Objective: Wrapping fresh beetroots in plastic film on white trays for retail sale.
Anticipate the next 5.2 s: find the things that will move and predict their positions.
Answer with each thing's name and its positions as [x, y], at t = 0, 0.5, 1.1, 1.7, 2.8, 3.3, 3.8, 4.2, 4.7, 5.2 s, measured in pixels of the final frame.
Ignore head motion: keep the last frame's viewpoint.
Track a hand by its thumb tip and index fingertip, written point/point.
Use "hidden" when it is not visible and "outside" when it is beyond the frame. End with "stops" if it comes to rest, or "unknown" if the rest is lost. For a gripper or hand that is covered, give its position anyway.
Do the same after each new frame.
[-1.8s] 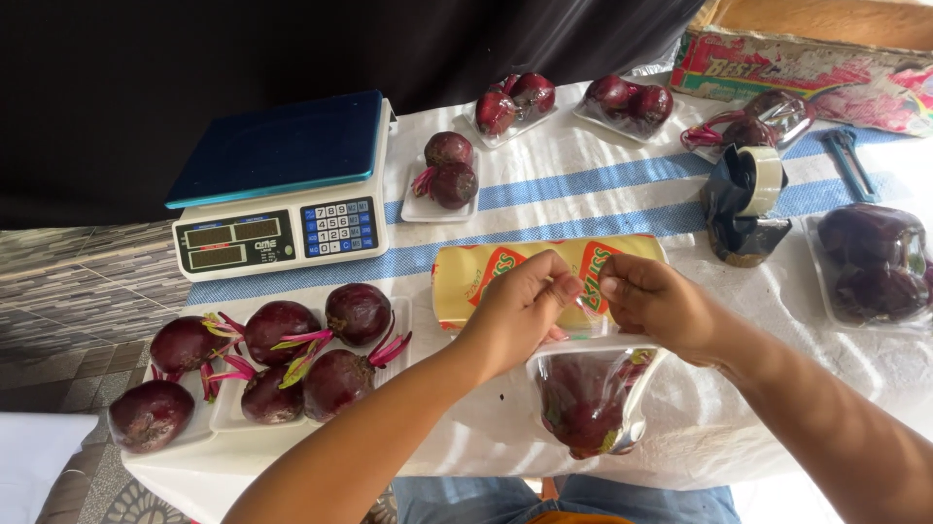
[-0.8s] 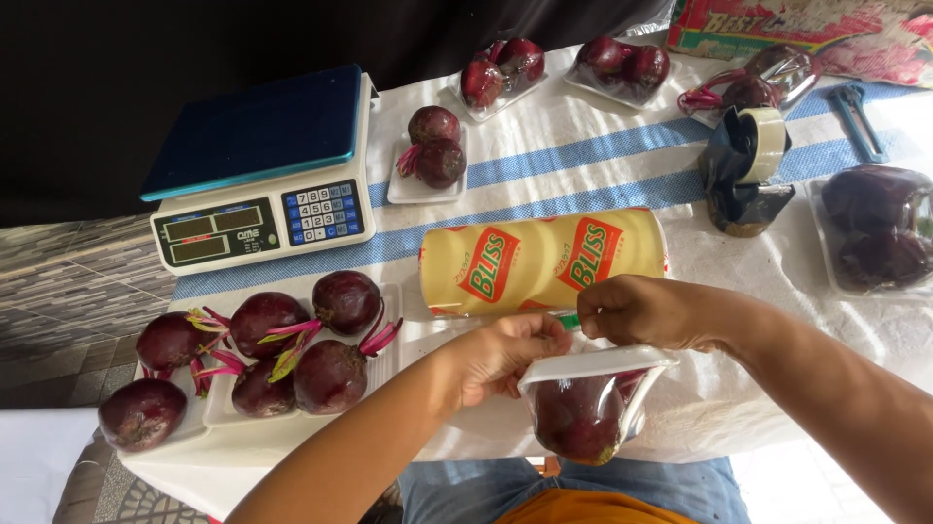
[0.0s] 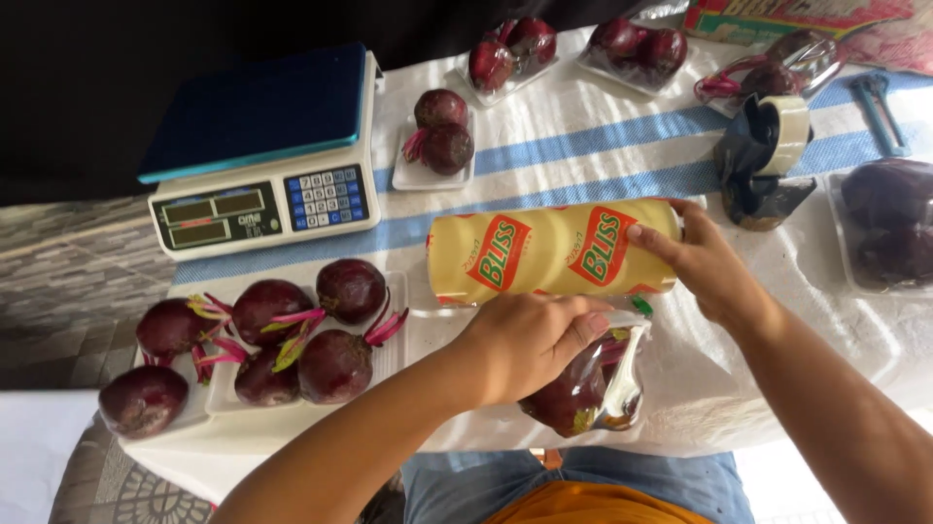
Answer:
film-wrapped white tray of beetroots: [586, 376] [537, 349] [475, 338] [495, 321] [578, 305] [548, 275] [536, 279] stops
yellow Bliss cling film roll: [554, 252] [578, 101] [551, 104] [524, 107] stops
clear and green box cutter: [630, 304] [630, 304] [630, 304] [591, 282] [639, 186] stops
black tape dispenser: [762, 160] [762, 160] [762, 160] [762, 160] [762, 160] [762, 160] [762, 160] [725, 183] [731, 184] [738, 184]
left hand: [600, 320]/[603, 308] [502, 274]/[501, 272] [388, 322]/[436, 306] [401, 310]/[448, 296] [547, 370]/[548, 301] [540, 363]/[525, 287] [742, 312]/[731, 266] [768, 247]/[749, 234] [763, 243]/[743, 231] [772, 233]/[763, 250]
right hand: [634, 225]/[649, 204] [599, 55]/outside unknown

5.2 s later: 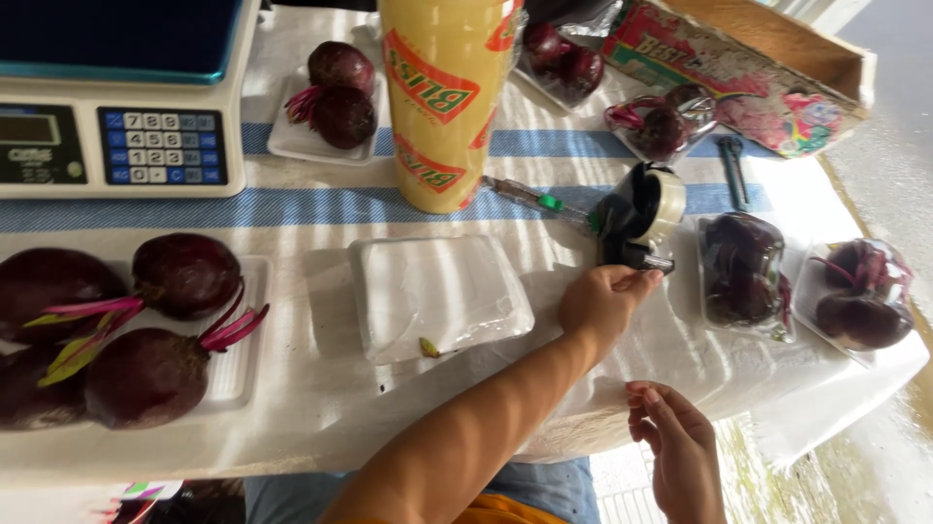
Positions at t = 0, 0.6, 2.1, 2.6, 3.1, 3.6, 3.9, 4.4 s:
film-wrapped white tray of beetroots: [442, 295] [442, 295] [433, 303] [443, 298] [433, 301] [422, 299] stops
black tape dispenser: [639, 218] [644, 221] [644, 221] [644, 221] [644, 221] [655, 232] stops
left hand: [660, 270]/[646, 282] [621, 258]/[614, 259] [517, 273]/[487, 246] [532, 302]/[489, 224] [525, 357]/[503, 232] [657, 311]/[643, 270] [661, 297]/[641, 287] [662, 298]/[644, 282]
right hand: [649, 393]/[629, 389] [627, 437]/[591, 408] [549, 369]/[506, 349] [558, 401]/[506, 404] [677, 267]/[667, 259] [673, 258]/[668, 265] [685, 262]/[676, 264] [702, 408]/[683, 401]

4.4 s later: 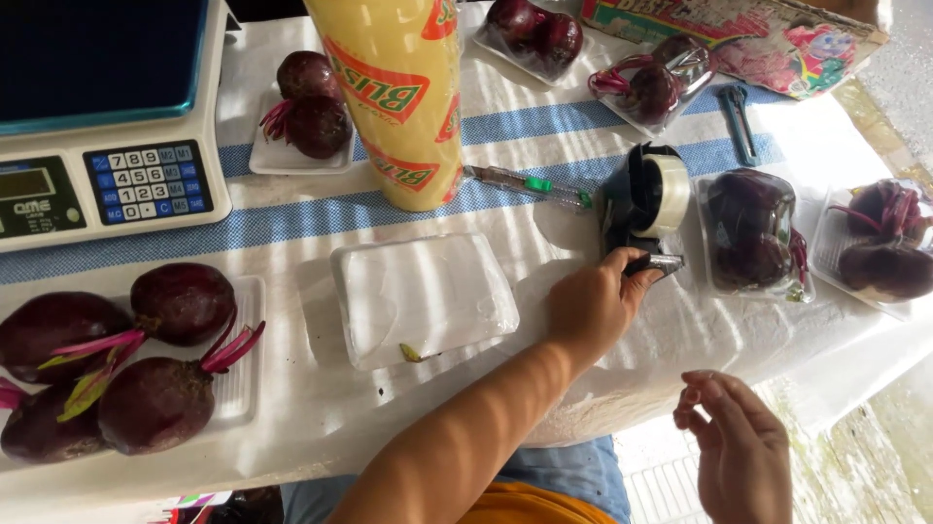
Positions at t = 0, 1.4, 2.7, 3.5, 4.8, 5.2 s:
film-wrapped white tray of beetroots: [424, 300] [424, 300] [447, 298] [444, 320] [416, 325] [451, 332]
left hand: [655, 273]/[638, 257] [520, 281]/[507, 278] [355, 269]/[373, 260] [354, 309]/[362, 300] [420, 406]/[360, 302] [404, 419]/[358, 322]
right hand: [710, 384]/[690, 377] [570, 473]/[522, 416] [416, 414]/[373, 381] [419, 443]/[382, 402] [447, 335]/[446, 286] [480, 360]/[491, 279]

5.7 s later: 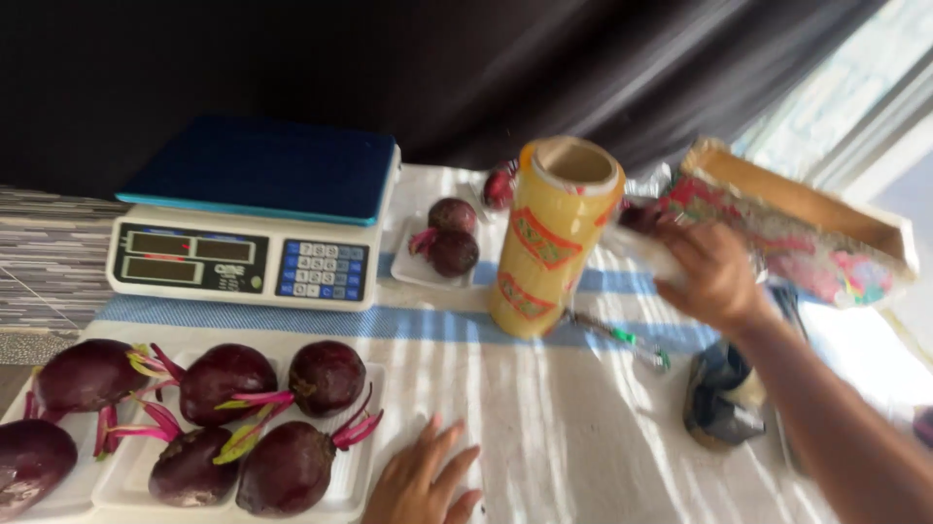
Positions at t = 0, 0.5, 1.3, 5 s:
film-wrapped white tray of beetroots: [641, 240] [609, 260] [598, 260] [598, 260]
yellow Bliss cling film roll: [551, 237] [551, 237] [551, 237] [520, 440]
right hand: [660, 273]/[656, 236] [620, 273]/[576, 268] [620, 237]/[640, 209] [456, 237]/[461, 239]

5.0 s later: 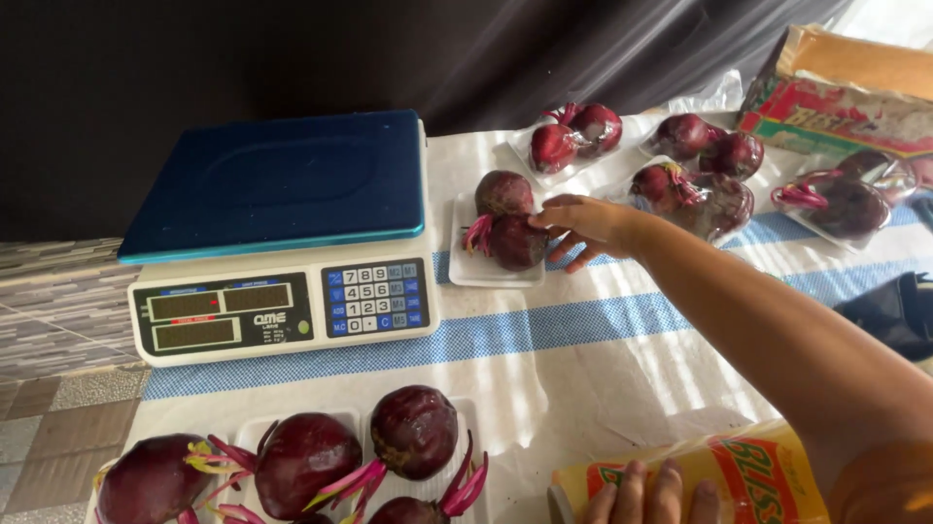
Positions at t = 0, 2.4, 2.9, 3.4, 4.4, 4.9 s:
yellow Bliss cling film roll: [692, 480] hidden hidden [740, 503] [709, 462] [709, 462]
unwrapped white tray with beetroots: [497, 236] [487, 232] [493, 221] [780, 327] outside outside
round beetroot with pink stems: [516, 242] [510, 240] [521, 226] [848, 361] outside outside
right hand: [533, 218]/[531, 214] [465, 167]/[509, 186] [502, 153]/[522, 178] [843, 213]/[767, 247] outside outside

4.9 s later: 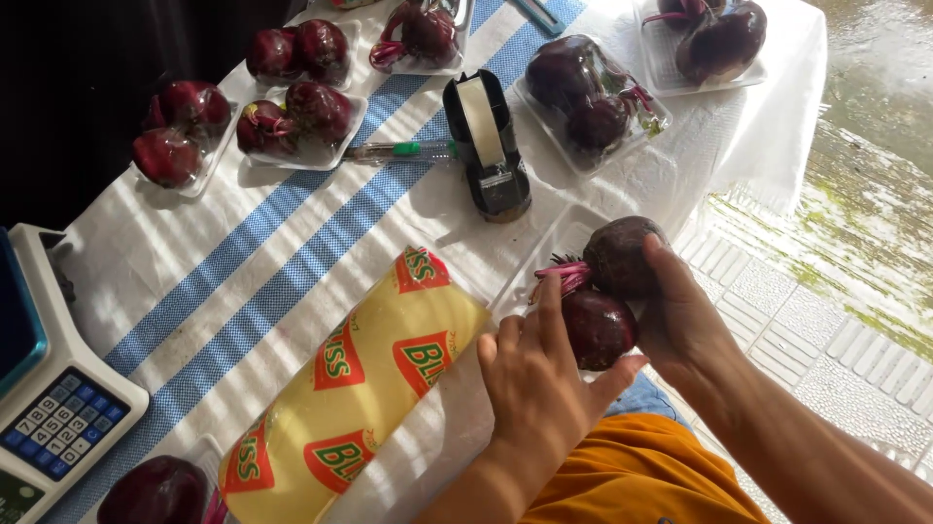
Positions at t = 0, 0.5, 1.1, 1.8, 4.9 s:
yellow Bliss cling film roll: [354, 390] [354, 390] [354, 390] [354, 390] [393, 378]
round beetroot with pink stems: [595, 329] [573, 341] [557, 340] [563, 314] hidden
left hand: [643, 358]/[549, 272] [607, 374]/[538, 330] [596, 372]/[512, 365] [593, 355]/[541, 309] [298, 462]/[285, 465]
right hand: [646, 239]/[621, 239] [666, 229]/[621, 230] [652, 237]/[610, 229] [633, 258]/[602, 239] unknown

